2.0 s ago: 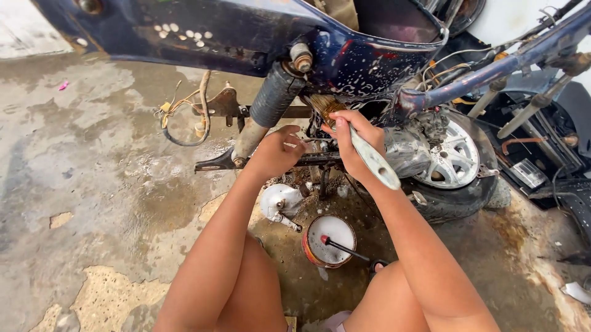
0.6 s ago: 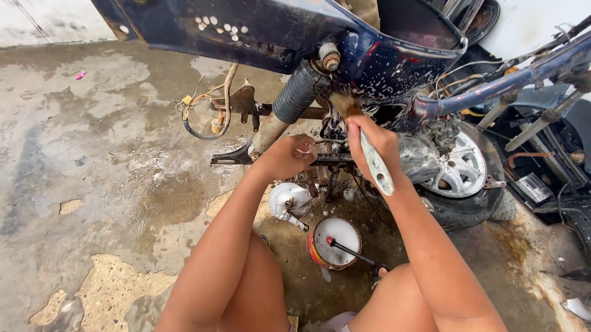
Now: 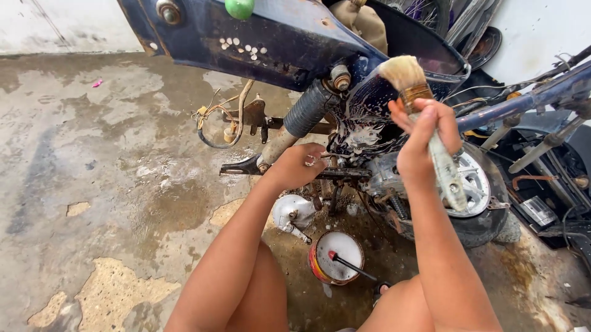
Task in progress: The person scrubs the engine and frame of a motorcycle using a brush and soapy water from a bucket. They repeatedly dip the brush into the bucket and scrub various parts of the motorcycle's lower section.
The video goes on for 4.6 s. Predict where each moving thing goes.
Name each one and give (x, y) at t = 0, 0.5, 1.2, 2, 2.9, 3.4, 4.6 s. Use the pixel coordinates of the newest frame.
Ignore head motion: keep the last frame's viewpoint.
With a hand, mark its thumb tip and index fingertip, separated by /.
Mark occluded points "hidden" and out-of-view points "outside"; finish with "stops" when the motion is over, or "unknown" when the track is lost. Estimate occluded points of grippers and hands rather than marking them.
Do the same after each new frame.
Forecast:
paintbrush with a pale handle: (428, 129) (399, 158) (453, 143) (453, 149) (492, 133) (479, 137) (491, 199)
left hand: (324, 163)/(325, 150) (325, 161)/(324, 149) (326, 166)/(328, 153) (340, 168)/(340, 154) (357, 178)/(358, 163) (355, 181)/(357, 166) (355, 185)/(358, 173)
right hand: (419, 117)/(406, 118) (401, 135)/(390, 141) (444, 126)/(429, 125) (445, 125)/(431, 125) (491, 106)/(471, 103) (474, 115)/(457, 113) (449, 192)/(440, 190)

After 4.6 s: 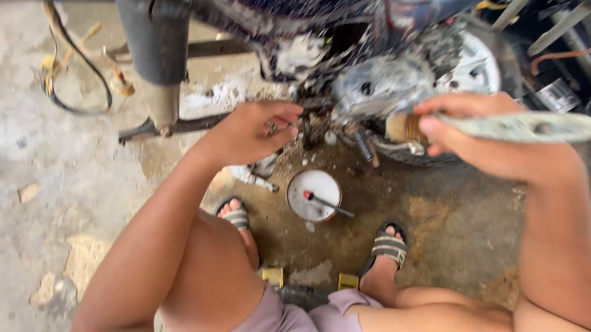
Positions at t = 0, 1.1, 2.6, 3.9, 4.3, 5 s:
paintbrush with a pale handle: (485, 127) (305, 194) (328, 200) (464, 17) (452, 9) outside
left hand: (293, 132)/(301, 110) (265, 175)/(276, 161) (300, 121)/(310, 102) (362, 91)/(373, 78) (369, 96)/(375, 85) (353, 111)/(361, 98)
right hand: (423, 125)/(414, 118) (301, 195)/(299, 188) (325, 200)/(316, 196) (458, 1)/outside outside outside

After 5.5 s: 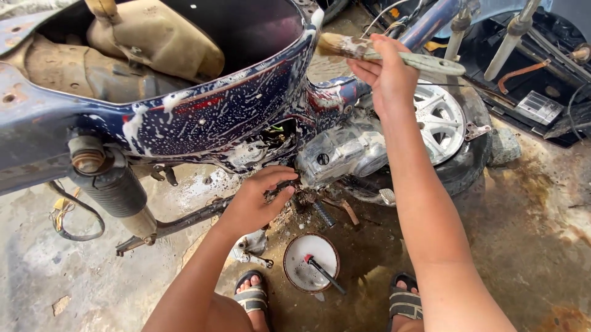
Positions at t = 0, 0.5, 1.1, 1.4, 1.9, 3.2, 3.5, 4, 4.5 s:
paintbrush with a pale handle: (388, 56) (377, 60) (370, 73) (373, 74) (364, 81) (392, 81) (381, 88) (365, 105) (368, 118)
left hand: (292, 192)/(299, 176) (287, 192)/(294, 176) (287, 194)/(296, 180) (287, 193)/(294, 178) (288, 194)/(295, 179) (269, 196)/(278, 180) (269, 196)/(278, 181) (263, 202)/(274, 187) (262, 204)/(275, 187)
right hand: (374, 43)/(367, 38) (369, 49)/(367, 49) (359, 67)/(355, 66) (351, 74)/(346, 70) (349, 79)/(344, 79) (371, 82)/(370, 75) (363, 86)/(359, 82) (348, 103)/(346, 98) (353, 112)/(348, 106)

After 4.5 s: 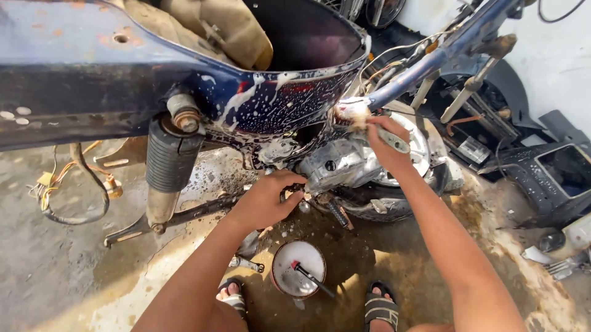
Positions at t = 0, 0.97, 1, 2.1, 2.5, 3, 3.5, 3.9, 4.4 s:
paintbrush with a pale handle: (380, 132) (382, 136) (383, 133) (356, 177) (356, 170) (366, 165) (372, 163) (374, 165) (390, 146)
left hand: (297, 194)/(306, 181) (295, 189)/(302, 177) (294, 189)/(301, 178) (280, 194)/(287, 179) (276, 198)/(281, 182) (277, 199)/(283, 183) (281, 199)/(289, 184) (283, 198)/(288, 183) (287, 199)/(292, 183)
right hand: (367, 125)/(363, 119) (371, 129)/(370, 126) (371, 129)/(370, 125) (354, 178)/(335, 172) (354, 176)/(339, 168) (355, 172)/(344, 165) (354, 167)/(344, 159) (367, 159)/(362, 148) (379, 135)/(376, 134)

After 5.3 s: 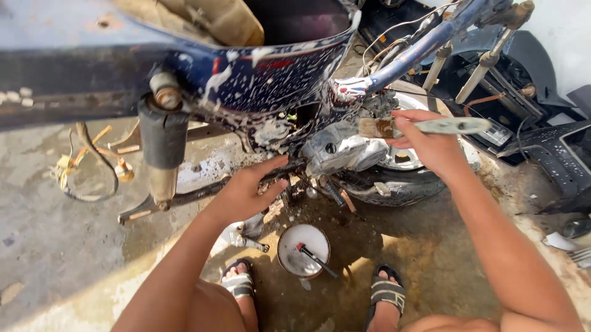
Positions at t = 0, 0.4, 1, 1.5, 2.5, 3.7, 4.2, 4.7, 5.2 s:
paintbrush with a pale handle: (420, 127) (321, 240) (300, 240) (390, 141) (367, 137) (376, 143) (382, 140) (381, 140) (385, 134)
left hand: (281, 181)/(289, 155) (238, 221)/(245, 190) (201, 229)/(207, 193) (247, 189)/(253, 162) (303, 163)/(311, 149) (300, 166)/(308, 151) (307, 167)/(311, 151) (309, 166)/(314, 150) (311, 165)/(317, 150)
right hand: (396, 122)/(390, 114) (308, 247)/(303, 242) (291, 241)/(291, 237) (358, 148)/(360, 128) (357, 128)/(358, 128) (371, 127)/(373, 127) (374, 128)/(376, 127) (369, 129)/(369, 129) (370, 125)/(371, 126)

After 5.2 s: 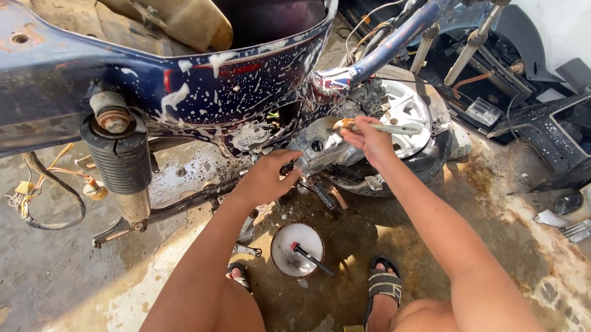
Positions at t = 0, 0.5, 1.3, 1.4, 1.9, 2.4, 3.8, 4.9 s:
paintbrush with a pale handle: (374, 127) (392, 121) (383, 116) (378, 125) (390, 119) (395, 123) (389, 118) (391, 121)
left hand: (296, 169)/(302, 152) (297, 169)/(302, 152) (285, 174)/(292, 156) (283, 173)/(290, 156) (285, 176)/(291, 157) (307, 170)/(313, 153) (329, 163)/(333, 147) (323, 158)/(324, 140)
right hand: (357, 119)/(358, 119) (372, 115)/(373, 114) (361, 118)/(362, 116) (360, 122)/(359, 118) (373, 123)/(371, 114) (381, 120)/(381, 116) (374, 110)/(374, 106) (376, 113)/(375, 110)

